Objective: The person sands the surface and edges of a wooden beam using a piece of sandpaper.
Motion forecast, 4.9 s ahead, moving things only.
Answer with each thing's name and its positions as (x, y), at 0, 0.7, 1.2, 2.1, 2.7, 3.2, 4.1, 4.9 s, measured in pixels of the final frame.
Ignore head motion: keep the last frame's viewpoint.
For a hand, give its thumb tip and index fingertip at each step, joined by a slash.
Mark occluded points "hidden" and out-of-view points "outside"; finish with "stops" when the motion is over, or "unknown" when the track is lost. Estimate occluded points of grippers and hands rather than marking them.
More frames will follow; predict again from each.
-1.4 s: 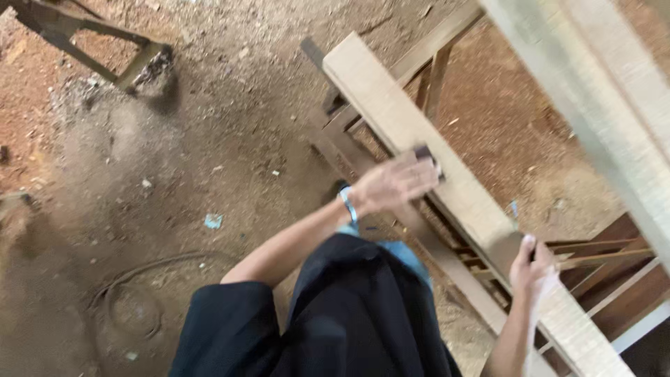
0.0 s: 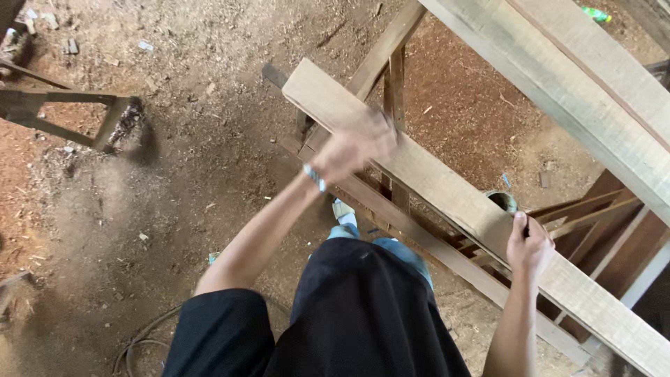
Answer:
long pale wooden beam: (473, 214) (456, 212) (446, 211) (436, 211) (467, 171) (470, 170) (470, 170) (460, 171)
dark gray sandpaper piece: (383, 133) (422, 184) (433, 171) (399, 224) (414, 264) (442, 271) (493, 245) (396, 178)
left hand: (361, 121)/(373, 112) (413, 202)/(432, 188) (434, 194)/(444, 168) (393, 223)/(389, 209) (410, 261)/(405, 249) (439, 269)/(433, 254) (491, 255)/(506, 238) (390, 182)/(393, 169)
right hand: (521, 213)/(520, 219) (514, 218)/(511, 230) (519, 220)/(514, 231) (479, 264)/(515, 233) (529, 237)/(518, 197) (566, 223)/(566, 206) (499, 241)/(501, 223) (461, 188)/(498, 176)

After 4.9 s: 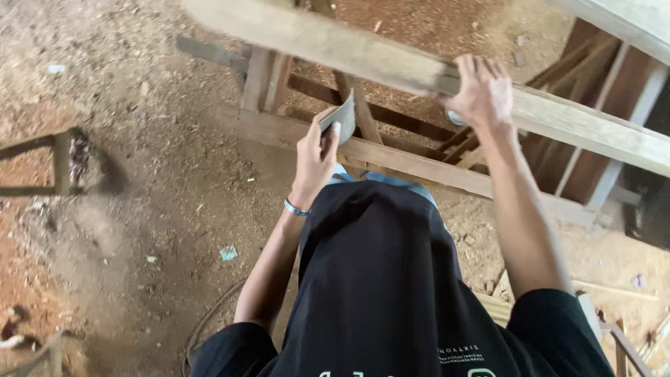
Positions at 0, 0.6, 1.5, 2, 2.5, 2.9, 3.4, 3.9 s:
long pale wooden beam: (434, 79) (412, 135) (413, 174) (440, 168) (440, 168) (440, 168) (440, 168) (512, 154)
dark gray sandpaper piece: (340, 118) (367, 122) (387, 105) (390, 128) (440, 179) (435, 187) (422, 140) (295, 98)
left hand: (336, 125)/(334, 110) (365, 131)/(367, 116) (381, 126)/(387, 114) (387, 137)/(385, 120) (421, 176)/(416, 168) (430, 193)/(429, 174) (320, 165)/(333, 148) (312, 134)/(274, 127)
right hand: (424, 98)/(461, 68) (410, 144)/(435, 118) (529, 210)/(566, 179) (547, 212)/(568, 172) outside (451, 188)/(450, 169) (424, 154)/(433, 138) (301, 94)/(302, 85)

